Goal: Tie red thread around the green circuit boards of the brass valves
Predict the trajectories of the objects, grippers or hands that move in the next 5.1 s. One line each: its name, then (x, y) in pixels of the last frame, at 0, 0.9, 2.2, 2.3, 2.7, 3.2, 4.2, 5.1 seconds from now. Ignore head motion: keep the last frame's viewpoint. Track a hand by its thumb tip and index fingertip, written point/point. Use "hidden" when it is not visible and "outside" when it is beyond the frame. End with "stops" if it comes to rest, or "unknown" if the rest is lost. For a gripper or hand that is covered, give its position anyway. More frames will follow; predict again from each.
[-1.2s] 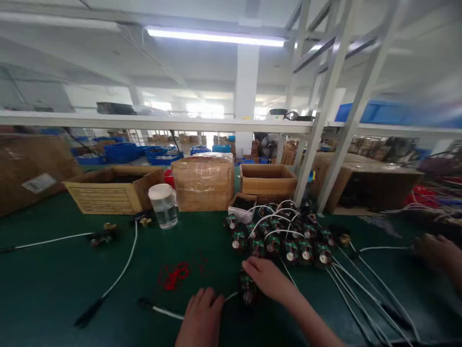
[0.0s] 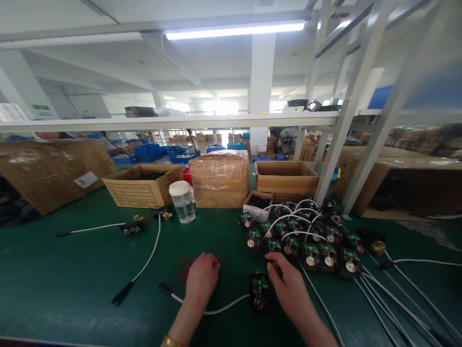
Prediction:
piece of red thread: hidden (199, 259) (204, 263) (214, 269) (255, 281) (263, 282) (260, 294) (259, 293)
left hand: (215, 265)/(217, 268) (189, 254)/(184, 258) (201, 261)/(200, 264) (210, 266)/(208, 269) (236, 272)/(245, 279) (246, 266)/(250, 271) (255, 308)/(254, 293) (247, 291)/(253, 298)
right hand: (270, 264)/(265, 261) (221, 261)/(216, 264) (208, 275)/(202, 258) (217, 277)/(215, 267) (259, 286)/(255, 282) (271, 282)/(261, 282) (271, 295)/(268, 302) (269, 292)/(266, 299)

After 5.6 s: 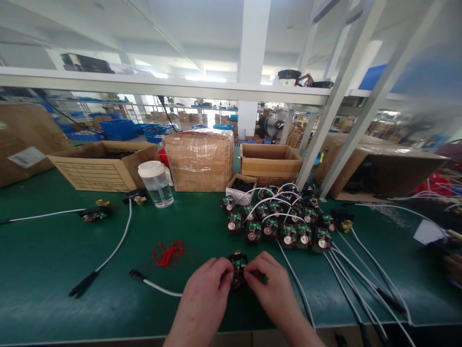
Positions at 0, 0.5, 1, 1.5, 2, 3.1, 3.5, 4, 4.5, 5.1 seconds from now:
piece of red thread: (238, 274) (237, 282) (239, 279) (239, 283) (240, 288) (241, 271) (240, 268) (242, 264) stops
left hand: (227, 274)/(234, 280) (215, 306)/(224, 312) (226, 294)/(234, 309) (233, 290)/(246, 298) (230, 293)/(236, 299) (229, 271)/(234, 275) (231, 266)/(234, 271) (232, 258)/(237, 265) (233, 257)/(239, 261) (234, 258)/(238, 262)
right hand: (249, 273)/(245, 281) (247, 293)/(248, 294) (250, 286)/(243, 292) (251, 280)/(243, 285) (249, 306)/(241, 299) (251, 274)/(246, 276) (251, 271)/(245, 275) (253, 269)/(246, 271) (254, 266)/(249, 269) (253, 265)/(249, 269)

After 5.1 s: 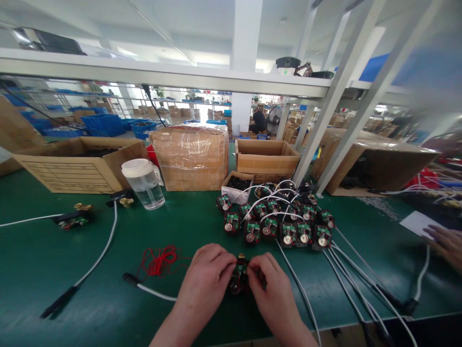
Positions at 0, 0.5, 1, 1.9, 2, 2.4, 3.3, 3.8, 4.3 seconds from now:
left hand: (232, 263)/(237, 267) (231, 263)/(237, 264) (230, 263)/(237, 265) (232, 265)/(236, 266) (233, 263)/(236, 265) (235, 260)/(236, 265) (231, 263)/(235, 264) (227, 275)/(234, 262) (225, 291)/(232, 260)
right hand: (253, 269)/(249, 274) (251, 268)/(250, 268) (250, 263)/(248, 266) (246, 261)/(246, 265) (246, 262)/(246, 266) (248, 258)/(247, 265) (248, 261)/(245, 262) (254, 283)/(245, 260) (252, 293)/(244, 260)

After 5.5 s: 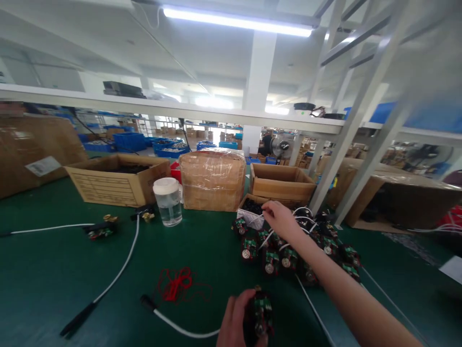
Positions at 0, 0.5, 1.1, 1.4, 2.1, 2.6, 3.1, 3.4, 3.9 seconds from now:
small black cap: hidden hidden (271, 225) (288, 307) (293, 320) (290, 316) (283, 322) (277, 323) (271, 320)
right hand: (266, 213)/(262, 211) (246, 207)/(248, 203) (271, 225)/(267, 224) (293, 307)/(284, 298) (296, 322)/(290, 313) (297, 317)/(288, 311) (287, 328)/(281, 316) (281, 325)/(276, 320) (273, 323)/(276, 334)

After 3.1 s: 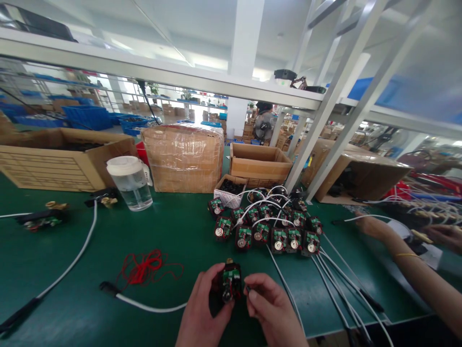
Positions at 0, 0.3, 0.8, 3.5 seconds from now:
small black cap: (248, 289) (243, 290) (238, 289) hidden
right hand: (251, 294)/(247, 284) (246, 292)/(243, 288) (239, 291)/(242, 299) (237, 292)/(238, 290)

